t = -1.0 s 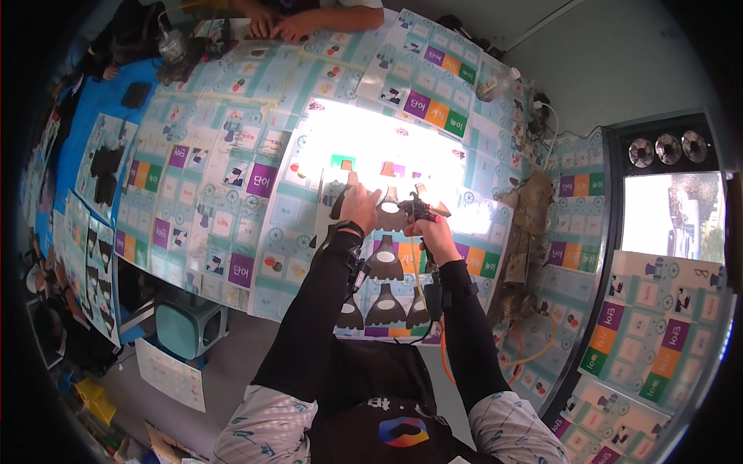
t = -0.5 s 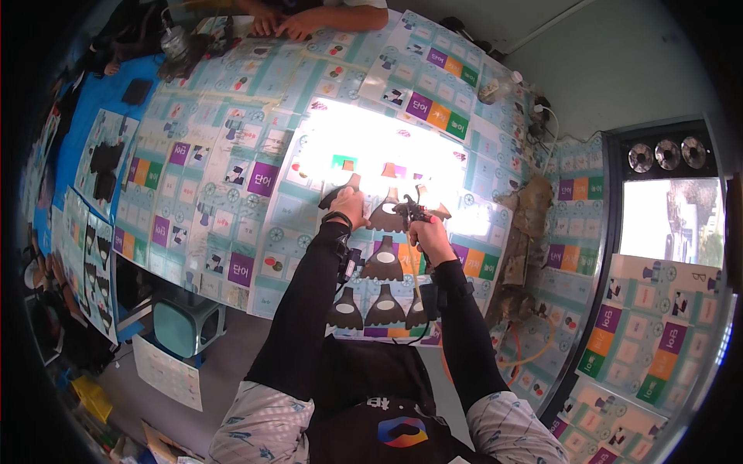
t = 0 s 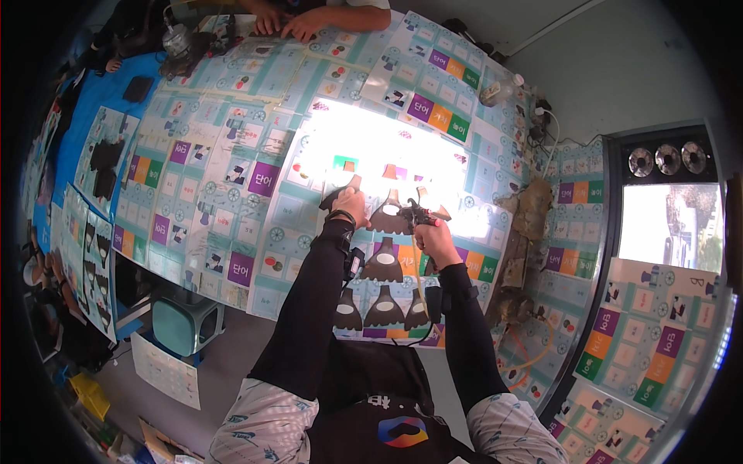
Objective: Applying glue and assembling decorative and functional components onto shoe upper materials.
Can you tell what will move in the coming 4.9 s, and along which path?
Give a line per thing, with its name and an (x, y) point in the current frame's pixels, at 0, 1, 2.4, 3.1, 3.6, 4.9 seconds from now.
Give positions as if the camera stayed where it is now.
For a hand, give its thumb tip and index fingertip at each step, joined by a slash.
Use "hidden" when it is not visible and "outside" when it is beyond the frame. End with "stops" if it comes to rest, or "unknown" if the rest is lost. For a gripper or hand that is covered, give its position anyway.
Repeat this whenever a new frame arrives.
black glue spray gun with hose: (421, 216) (426, 215) (420, 216) (424, 215) (425, 221) (384, 198)
left hand: (368, 224)/(360, 206) (368, 223)/(360, 206) (367, 224)/(359, 206) (368, 224)/(359, 205) (359, 210)/(356, 192) (341, 214)/(326, 208)
right hand: (418, 231)/(419, 236) (425, 234)/(426, 238) (419, 231)/(421, 239) (423, 230)/(423, 234) (426, 239)/(418, 235) (384, 214)/(380, 217)

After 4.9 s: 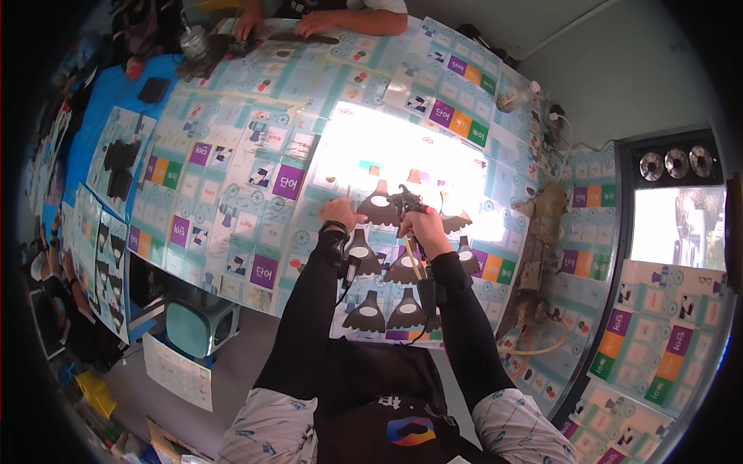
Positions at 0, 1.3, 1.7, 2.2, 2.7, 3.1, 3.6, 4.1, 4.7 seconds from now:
black glue spray gun with hose: (410, 203) (412, 206) (414, 209) (419, 211) (408, 212) (400, 212) (418, 210) (496, 278) (484, 310)
left hand: (364, 218)/(349, 212) (365, 219)/(351, 214) (367, 218)/(352, 213) (367, 218)/(351, 213) (365, 219)/(351, 214) (365, 219)/(351, 214) (365, 218)/(350, 212) (362, 216)/(349, 211) (290, 307)/(283, 304)
right hand: (410, 218)/(406, 222) (412, 224)/(413, 230) (414, 225)/(415, 228) (419, 225)/(420, 232) (407, 228)/(407, 233) (399, 228)/(400, 235) (417, 226)/(417, 232) (490, 299)/(490, 281) (484, 322)/(494, 310)

